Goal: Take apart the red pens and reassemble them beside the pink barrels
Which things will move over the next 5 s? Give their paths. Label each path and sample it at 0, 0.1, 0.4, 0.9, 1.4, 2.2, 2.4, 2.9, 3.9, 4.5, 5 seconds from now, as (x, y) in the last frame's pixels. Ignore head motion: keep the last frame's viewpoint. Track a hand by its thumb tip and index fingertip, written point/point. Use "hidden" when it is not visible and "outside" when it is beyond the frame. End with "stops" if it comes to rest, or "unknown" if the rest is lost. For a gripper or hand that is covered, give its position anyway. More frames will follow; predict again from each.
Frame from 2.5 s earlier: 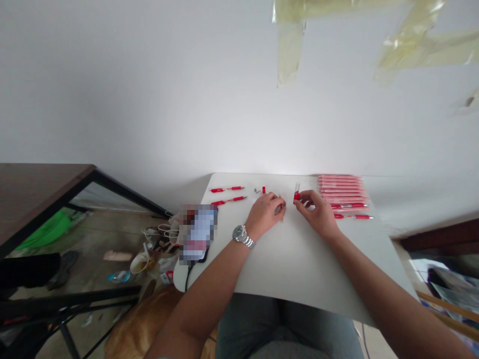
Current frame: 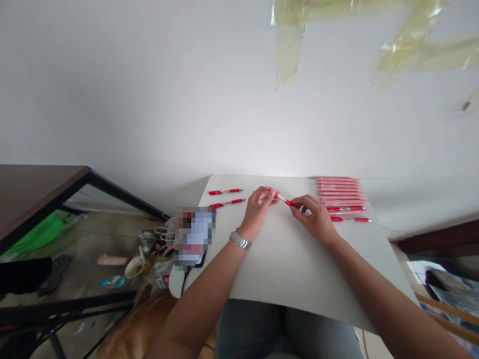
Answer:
red ink refill: (269, 193) (270, 193) (273, 192) (275, 193) (275, 193) (277, 190) (279, 188) (280, 186) (280, 187) (275, 193) (274, 194)
small metal pen spring: hidden hidden hidden hidden hidden hidden hidden hidden (257, 193) (258, 183) (260, 185)
left hand: (275, 191)/(274, 194) (272, 190)/(273, 192) (269, 188)/(270, 188) (270, 189)/(272, 188) (270, 189)/(273, 189) (265, 187)/(265, 185) (256, 185)/(257, 183) (253, 193)/(255, 190) (256, 194)/(258, 196) (260, 186)/(259, 186) (257, 183)/(256, 182)

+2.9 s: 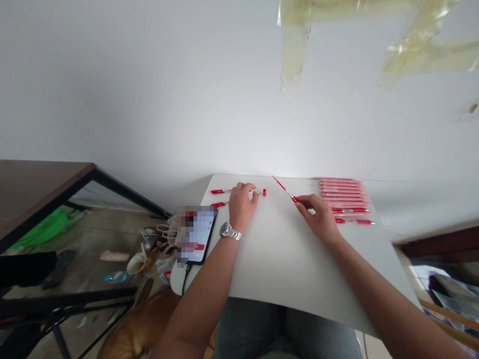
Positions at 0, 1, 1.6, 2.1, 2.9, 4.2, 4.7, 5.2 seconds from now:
red ink refill: (282, 186) (282, 187) (277, 193) stops
small metal pen spring: hidden (259, 193) (261, 183) (262, 185) (264, 185) stops
left hand: (255, 193)/(257, 189) (258, 194)/(260, 196) (262, 185)/(262, 186) (260, 182)/(258, 182) (262, 183)/(261, 182) (256, 181)/(257, 182) (254, 193)/(256, 189) (257, 182)/(255, 181)

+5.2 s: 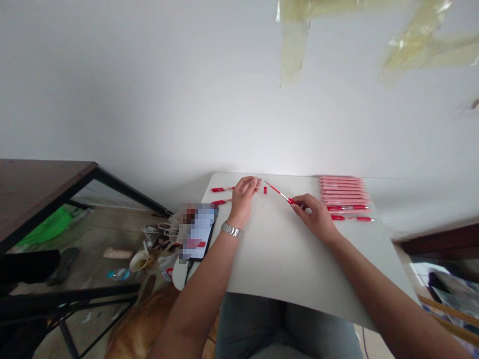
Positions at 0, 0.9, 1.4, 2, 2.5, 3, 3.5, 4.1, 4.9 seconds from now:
clear lower pen barrel: hidden hidden hidden hidden hidden hidden hidden (259, 194) (260, 177)
left hand: (257, 180)/(255, 179) (262, 183)/(262, 182) (266, 185)/(266, 184) (266, 185)/(266, 184) (259, 180)/(258, 180) (256, 187)/(259, 185) (259, 190)/(261, 188) (262, 193)/(261, 192) (259, 182)/(253, 183)

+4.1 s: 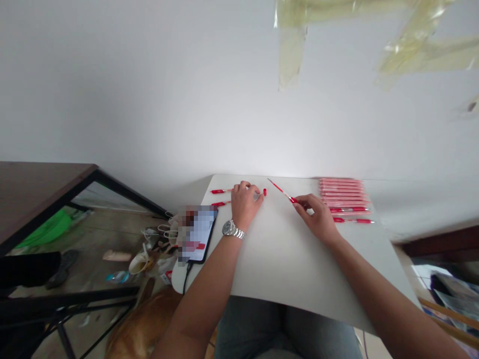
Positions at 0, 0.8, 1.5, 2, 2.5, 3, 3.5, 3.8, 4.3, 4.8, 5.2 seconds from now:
clear lower pen barrel: (258, 195) (259, 179) (260, 182) (254, 181) (252, 184) (256, 183) (258, 183) (256, 182) (260, 183) (269, 189) (275, 192)
left hand: (262, 195)/(260, 194) (258, 184)/(252, 185) (255, 181)/(256, 181) (253, 180)/(254, 178) (248, 179)/(251, 185) (253, 180)/(252, 180) (252, 180)/(255, 181) (254, 180)/(254, 180) (257, 182)/(258, 182) (269, 188)/(269, 190) (275, 193)/(274, 193)

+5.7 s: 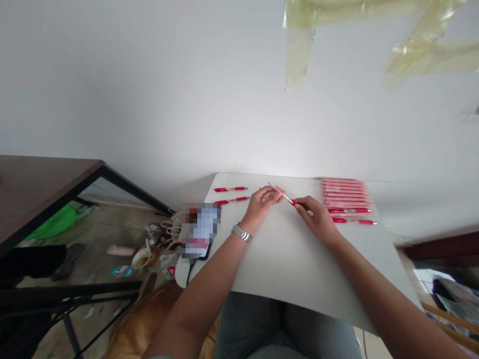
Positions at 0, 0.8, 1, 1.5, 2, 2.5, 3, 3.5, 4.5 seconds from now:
red ink refill: (279, 191) (279, 191) (279, 190) (280, 192) (281, 192) (278, 193) (279, 192) (280, 192) (288, 187)
clear lower pen barrel: (280, 192) (279, 191) (279, 190) (280, 192) (281, 192) (279, 192) (280, 192) (280, 192) (287, 186)
left hand: (281, 194)/(281, 193) (280, 193)/(282, 189) (280, 193)/(281, 190) (283, 194)/(284, 192) (283, 195)/(284, 193) (281, 194)/(283, 195) (281, 193)/(284, 194) (281, 193)/(286, 193) (260, 190)/(260, 184)

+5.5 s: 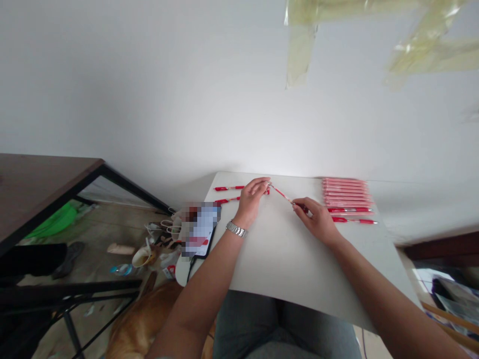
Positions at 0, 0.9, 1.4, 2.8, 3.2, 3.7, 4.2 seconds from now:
red rubber pen grip: (268, 191) (268, 191) (268, 191) (268, 189) (264, 181) (266, 183) (281, 191)
left hand: (268, 184)/(268, 180) (269, 184)/(269, 181) (261, 187)/(263, 185) (268, 191)/(269, 188) (262, 180)/(262, 177) (264, 180)/(264, 176) (280, 192)/(281, 190)

